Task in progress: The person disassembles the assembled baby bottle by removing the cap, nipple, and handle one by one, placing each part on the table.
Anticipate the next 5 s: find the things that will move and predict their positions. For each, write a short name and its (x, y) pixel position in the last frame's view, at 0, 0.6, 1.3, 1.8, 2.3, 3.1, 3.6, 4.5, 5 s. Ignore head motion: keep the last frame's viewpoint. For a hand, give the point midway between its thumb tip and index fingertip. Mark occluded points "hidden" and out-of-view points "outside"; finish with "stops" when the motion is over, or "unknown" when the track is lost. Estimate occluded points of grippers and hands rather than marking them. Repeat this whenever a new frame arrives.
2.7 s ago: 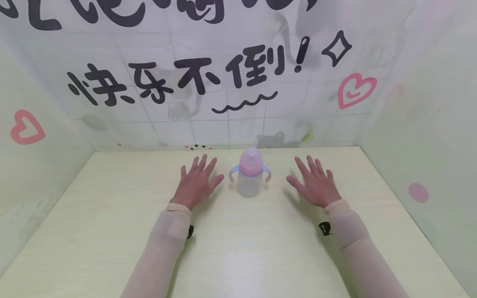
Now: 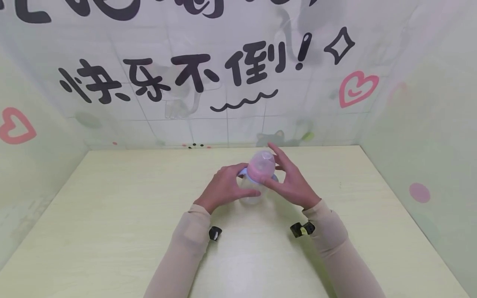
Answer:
clear baby bottle body: (253, 188) (253, 188) (252, 188) (249, 185) (247, 185) (244, 182) stops
clear dome cap: (263, 162) (264, 162) (265, 160) (273, 155) (280, 152) (281, 164) (278, 174) (273, 184) (272, 187)
pink collar with nipple: (258, 171) (259, 172) (257, 170) (256, 167) (254, 166) (250, 162) stops
blue handle ring: (255, 178) (256, 178) (255, 178) (254, 175) (253, 174) (247, 171) stops
left hand: (251, 181) (250, 182) (250, 181) (246, 179) (244, 178) (239, 175) stops
right hand: (257, 160) (254, 166) (256, 162) (263, 157) (273, 152) (274, 164) (270, 174) (266, 184) (265, 188)

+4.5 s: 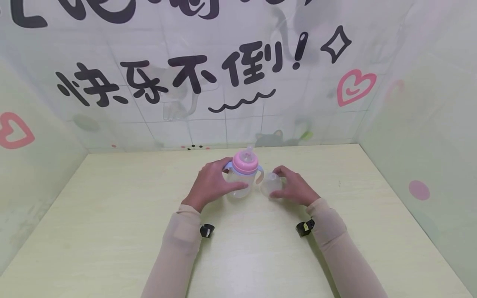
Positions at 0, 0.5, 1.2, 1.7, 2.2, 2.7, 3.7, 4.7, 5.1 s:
clear baby bottle body: (241, 181) (240, 182) (241, 182) (246, 185) (248, 187) stops
pink collar with nipple: (245, 161) (245, 161) (246, 162) (251, 163) (256, 166) (257, 167) stops
blue handle ring: (244, 170) (244, 170) (244, 171) (250, 173) (253, 176) stops
left hand: (236, 174) (236, 174) (237, 175) (243, 177) (247, 180) stops
right hand: (265, 184) (264, 188) (265, 181) (258, 163) (252, 166) stops

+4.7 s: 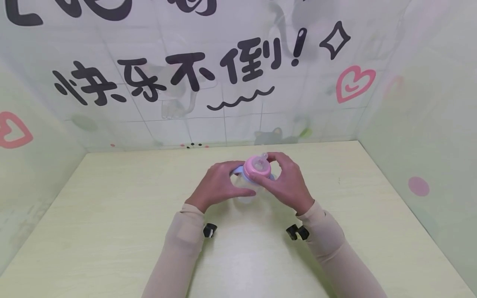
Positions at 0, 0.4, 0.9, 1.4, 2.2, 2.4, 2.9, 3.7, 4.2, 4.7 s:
pink collar with nipple: (258, 167) (258, 167) (260, 169) (260, 169) (258, 165) (257, 165) (261, 166) (275, 157) (283, 154) (285, 159)
right hand: (250, 167) (250, 167) (251, 167) (252, 163) (248, 164) (248, 165) (250, 169) (267, 160) (275, 155) (277, 160)

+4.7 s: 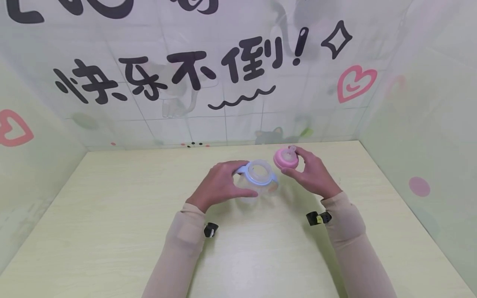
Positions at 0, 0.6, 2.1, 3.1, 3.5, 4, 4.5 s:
pink collar with nipple: (286, 158) (288, 167) (287, 178) stops
right hand: (278, 159) (281, 166) (279, 179) (282, 170) (276, 164) (262, 170) (262, 172)

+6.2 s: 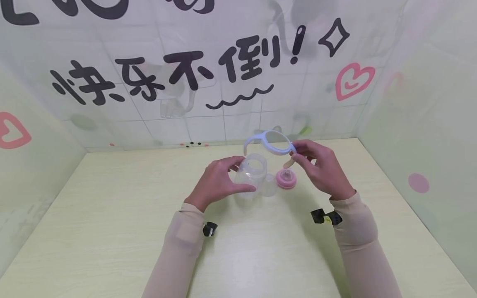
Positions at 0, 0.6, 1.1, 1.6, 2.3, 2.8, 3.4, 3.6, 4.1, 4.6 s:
blue handle ring: (277, 142) (283, 145) (283, 152) (285, 157) (285, 160) stops
right hand: (284, 152) (290, 154) (291, 161) (292, 164) (293, 168) (293, 169) (293, 159) (288, 150) (249, 164) (244, 169)

